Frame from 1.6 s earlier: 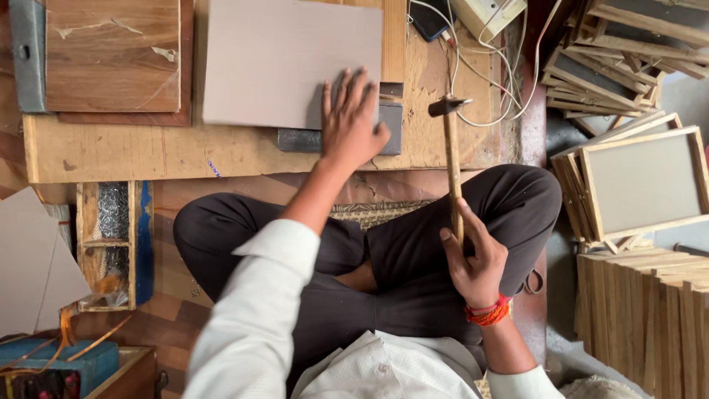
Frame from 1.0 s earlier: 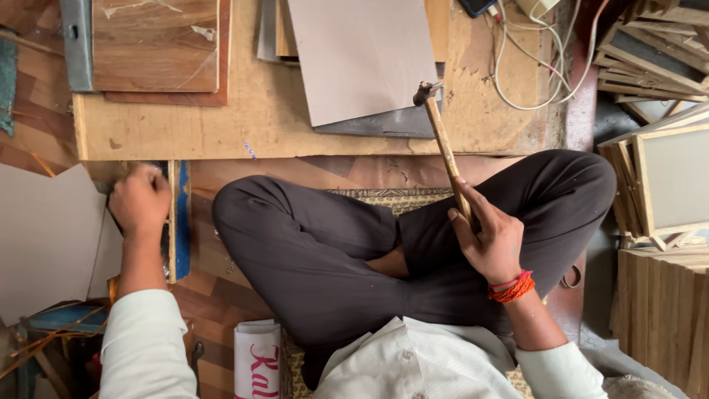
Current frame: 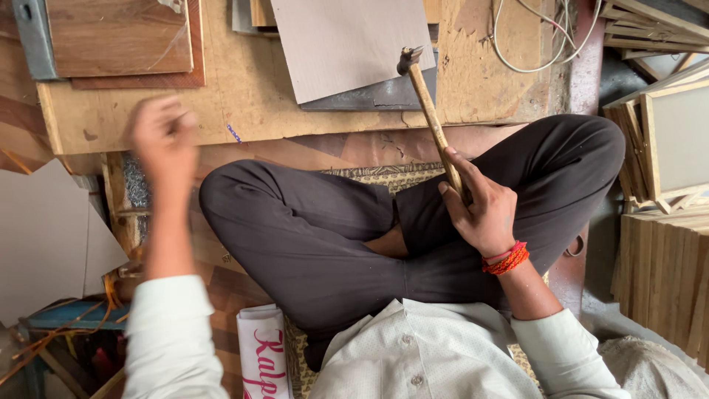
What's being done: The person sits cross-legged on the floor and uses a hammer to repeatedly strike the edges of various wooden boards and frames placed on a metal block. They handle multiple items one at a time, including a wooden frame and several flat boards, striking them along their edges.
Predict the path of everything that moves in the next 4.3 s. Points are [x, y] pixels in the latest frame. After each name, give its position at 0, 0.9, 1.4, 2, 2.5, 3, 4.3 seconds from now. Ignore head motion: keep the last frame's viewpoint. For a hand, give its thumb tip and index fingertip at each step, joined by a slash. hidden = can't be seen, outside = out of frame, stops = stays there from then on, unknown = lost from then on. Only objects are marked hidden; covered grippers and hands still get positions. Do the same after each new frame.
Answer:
wooden-handled hammer: [433, 122] [438, 105] [410, 119] [406, 128] [404, 284] [411, 293] [411, 293]
wooden frame with grey backing board: [350, 31] [353, 34] [353, 30] [351, 25] outside [428, 97] [374, 128]
left hand: [193, 112]/[176, 102] [371, 74]/[363, 76] [352, 83]/[360, 47] [356, 87]/[359, 37] [338, 38]/[353, 32] [303, 142]/[303, 120] [380, 120]/[371, 100]
right hand: [443, 186]/[450, 150] [441, 183]/[453, 148] [436, 182]/[435, 149] [429, 192]/[424, 150] [460, 301]/[435, 279] [548, 125]/[567, 103] [391, 121]/[393, 110]

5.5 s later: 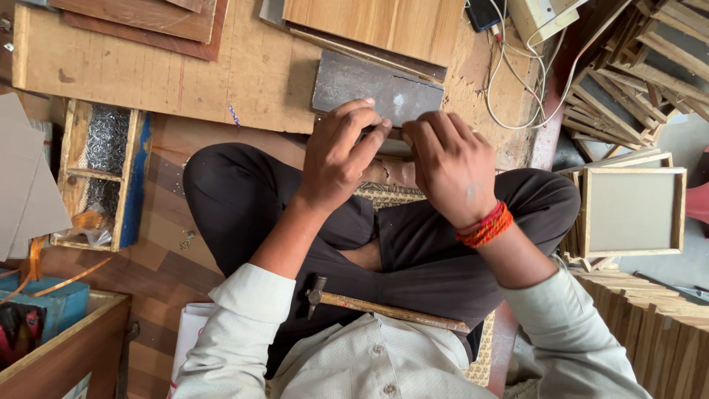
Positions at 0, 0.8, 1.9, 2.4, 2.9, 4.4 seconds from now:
wooden-handled hammer: [382, 310] [382, 310] [369, 310] [452, 186] [436, 137] [431, 145]
wooden frame with grey backing board: [388, 131] [437, 70] [363, 41] [361, 36] [361, 45] [364, 52]
left hand: [377, 134]/[385, 124] [122, 148]/[123, 141] [223, 84]/[222, 77] [392, 101]/[389, 98] [390, 104]/[387, 99] [385, 111]/[394, 76]
right hand: [414, 142]/[408, 127] [533, 83]/[539, 60] [405, 330]/[385, 299] [449, 242]/[465, 206] [438, 199]/[450, 169] [432, 204]/[442, 181]

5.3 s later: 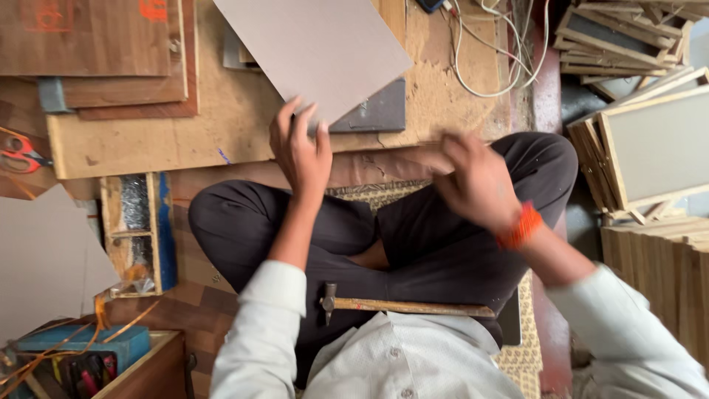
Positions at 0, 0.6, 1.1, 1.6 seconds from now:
wooden frame with grey backing board: [314, 47] [339, 55] [618, 82] [705, 145]
left hand: [326, 122]/[314, 105] [334, 96]/[313, 59] [389, 142]/[372, 103] [378, 153]/[370, 112]
right hand: [439, 176]/[437, 146] [448, 114]/[462, 98] [659, 204]/[634, 202] [568, 161]/[562, 152]

